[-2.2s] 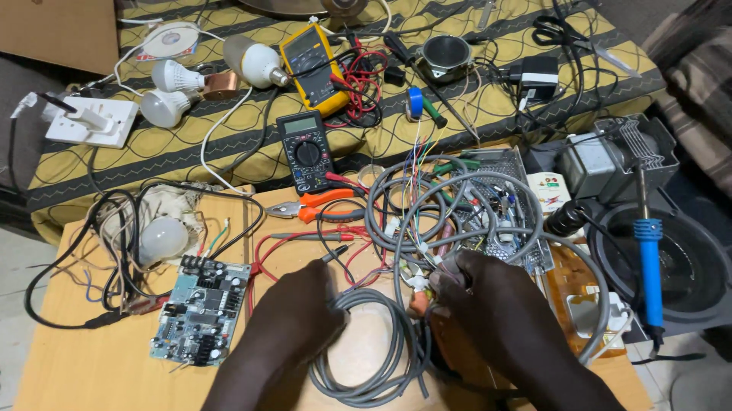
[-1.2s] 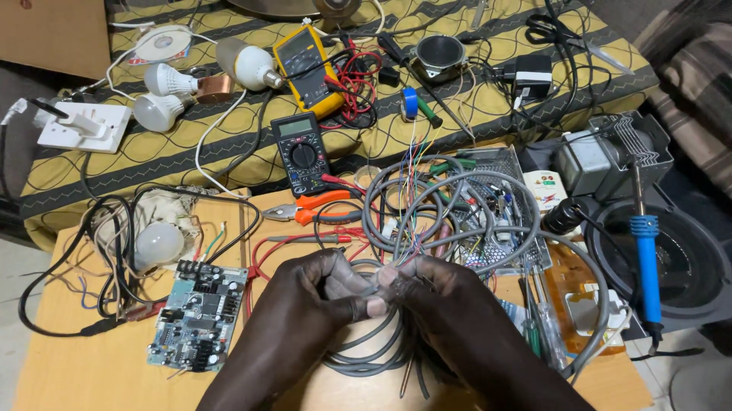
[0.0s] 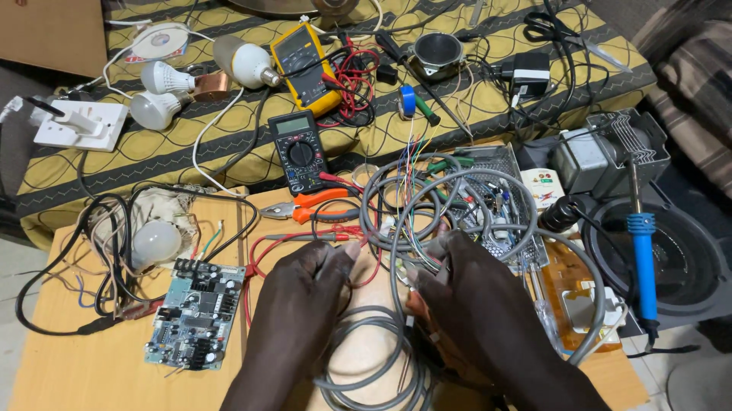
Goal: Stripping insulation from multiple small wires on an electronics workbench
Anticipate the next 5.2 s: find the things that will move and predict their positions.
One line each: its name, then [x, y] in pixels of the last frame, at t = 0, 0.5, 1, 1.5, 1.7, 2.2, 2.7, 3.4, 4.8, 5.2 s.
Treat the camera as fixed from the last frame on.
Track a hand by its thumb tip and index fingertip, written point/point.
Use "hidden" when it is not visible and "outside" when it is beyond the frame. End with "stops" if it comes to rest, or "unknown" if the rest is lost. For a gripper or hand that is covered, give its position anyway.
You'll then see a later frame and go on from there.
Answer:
coiled grey multi-core cable: [372, 337] [368, 329] [374, 325] [377, 322] [377, 322] [381, 322] [388, 323] stops
small silver blade: hidden [389, 253] [389, 253] [391, 256] [393, 260] [396, 280] [401, 277] [398, 279] [398, 271] [398, 272]
left hand: [352, 248]/[343, 286] [348, 257]/[352, 268] [368, 264]/[373, 283] [370, 267]/[381, 272] [371, 270]/[380, 274] [368, 269]/[379, 282] [372, 264]/[386, 281] [375, 267]/[390, 274] [374, 277]/[395, 277] [372, 275]/[394, 275]
right hand: [420, 269]/[433, 266] [402, 261]/[384, 247] [397, 263]/[387, 250] [394, 261]/[390, 250] [399, 264]/[396, 251] [397, 270]/[395, 259] stops

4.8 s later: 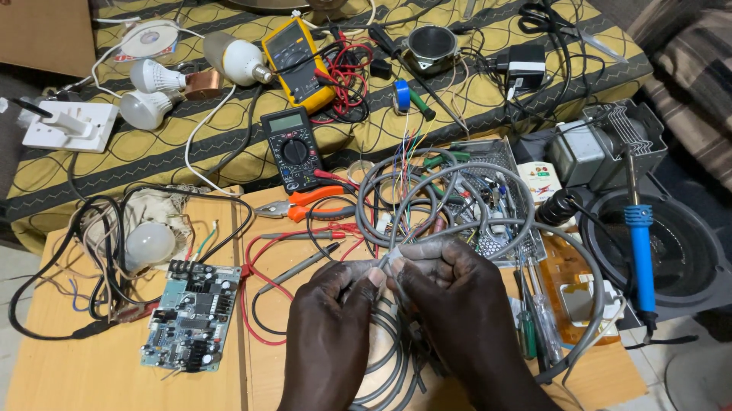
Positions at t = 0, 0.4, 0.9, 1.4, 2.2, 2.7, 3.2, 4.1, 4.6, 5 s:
right hand: [397, 264]/[399, 257] [396, 266]/[395, 256] [393, 264]/[393, 255] [386, 270]/[389, 258] [397, 257]/[398, 252] [392, 264]/[394, 258] [390, 268]/[394, 262] [396, 264]/[398, 257] [402, 261]/[403, 253] [388, 278]/[393, 272]

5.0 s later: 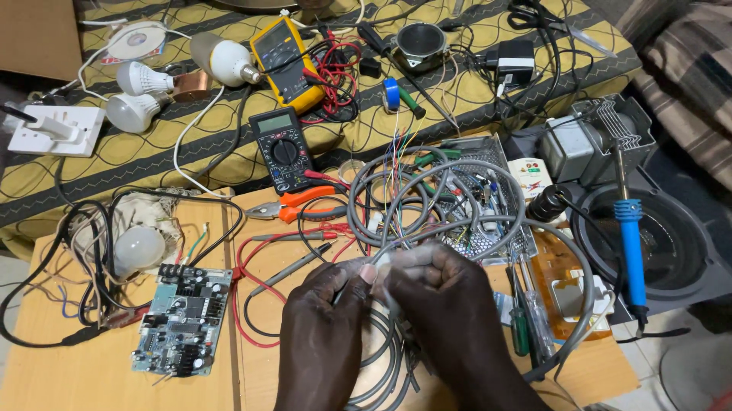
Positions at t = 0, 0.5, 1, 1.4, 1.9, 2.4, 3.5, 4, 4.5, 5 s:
coiled grey multi-core cable: [380, 324] [357, 312] [351, 332] [348, 335] [348, 336] [349, 337] [357, 340] [363, 338] stops
small silver blade: [383, 274] [429, 248] hidden hidden hidden hidden hidden hidden hidden hidden
left hand: [367, 272]/[384, 277] [303, 248]/[312, 234] [326, 254]/[349, 223] [317, 250]/[355, 226] [321, 248]/[358, 227] [323, 255]/[356, 228] [322, 246]/[347, 250] [332, 244]/[337, 264] [338, 251]/[357, 223] [337, 255]/[351, 249]
right hand: [379, 277]/[384, 271] [428, 240]/[428, 224] [340, 294]/[337, 260] [350, 287]/[331, 268] [352, 284]/[331, 267] [348, 279]/[326, 271] [383, 291]/[387, 266] [367, 289]/[364, 274] [345, 287]/[342, 273] [375, 268]/[362, 256]

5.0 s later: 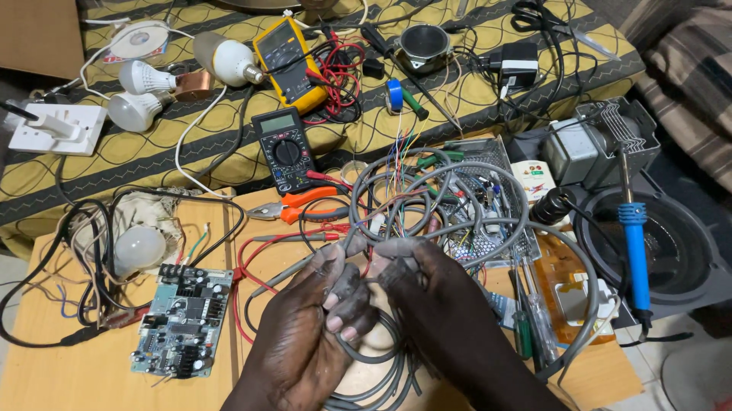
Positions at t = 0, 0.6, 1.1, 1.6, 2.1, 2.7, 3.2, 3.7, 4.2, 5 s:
coiled grey multi-core cable: [366, 345] [366, 345] [367, 344] [367, 348] [365, 348] [366, 348] [369, 325] [378, 322] stops
left hand: [341, 256]/[355, 250] [328, 249]/[345, 253] [328, 251]/[339, 263] [331, 252]/[339, 263] [333, 252]/[342, 261] [339, 254]/[353, 270] [347, 253]/[369, 249] [360, 258]/[385, 256] [365, 260]/[393, 265] [366, 265]/[392, 278]
right hand: [380, 270]/[366, 257] [386, 286]/[363, 256] [379, 280]/[373, 251] [363, 286]/[349, 266] [364, 292]/[351, 266] [361, 298]/[347, 290] [395, 255]/[387, 243] [396, 255]/[392, 241] [393, 257]/[400, 243] [392, 260]/[397, 249]

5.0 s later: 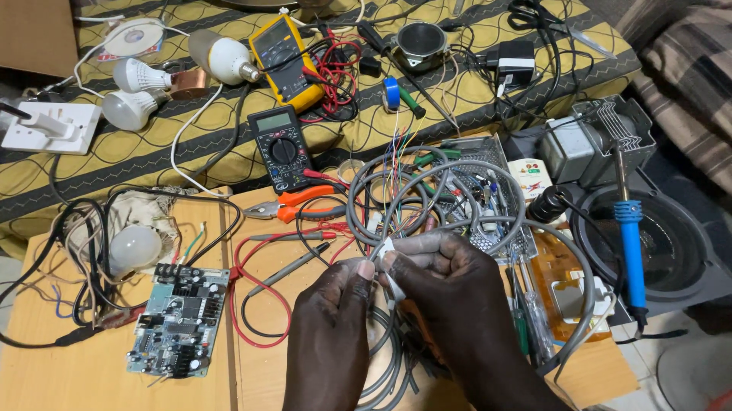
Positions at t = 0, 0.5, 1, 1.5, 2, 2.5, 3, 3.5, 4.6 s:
small silver blade: [390, 269] [382, 276] [379, 270] [390, 271] [383, 275] [380, 272] [381, 271] [387, 279] [406, 271]
left hand: [362, 266]/[388, 279] [358, 259]/[392, 275] [360, 261]/[395, 274] [362, 263]/[390, 268] [362, 258]/[391, 267] [365, 258]/[396, 263] [365, 256]/[398, 266] [365, 258]/[394, 273] [333, 255]/[362, 256]
right hand: [388, 260]/[393, 249] [382, 264]/[386, 250] [381, 272]/[384, 259] [391, 258]/[393, 248] [383, 264]/[384, 254] [382, 270]/[384, 257] [386, 270]/[387, 260] [388, 259]/[388, 253] [404, 255]/[403, 238]

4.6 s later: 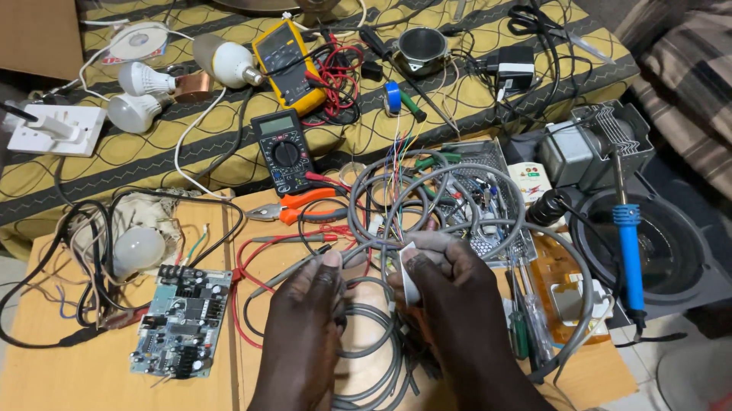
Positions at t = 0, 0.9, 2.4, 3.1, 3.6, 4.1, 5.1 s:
coiled grey multi-core cable: [368, 323] [369, 338] [379, 325] [374, 328] stops
small silver blade: [408, 274] [387, 281] hidden hidden hidden hidden hidden
left hand: [337, 258]/[365, 259] [350, 271]/[360, 285] [365, 293]/[359, 282] [353, 304]/[362, 288] [355, 289]/[355, 294] [350, 280]/[358, 287] [346, 283]/[355, 303]
right hand: [407, 258]/[406, 241] [382, 261]/[371, 266] [382, 269]/[374, 296] [383, 274]/[374, 298] [377, 285]/[369, 301] [380, 268]/[368, 274] [362, 292]/[349, 287]

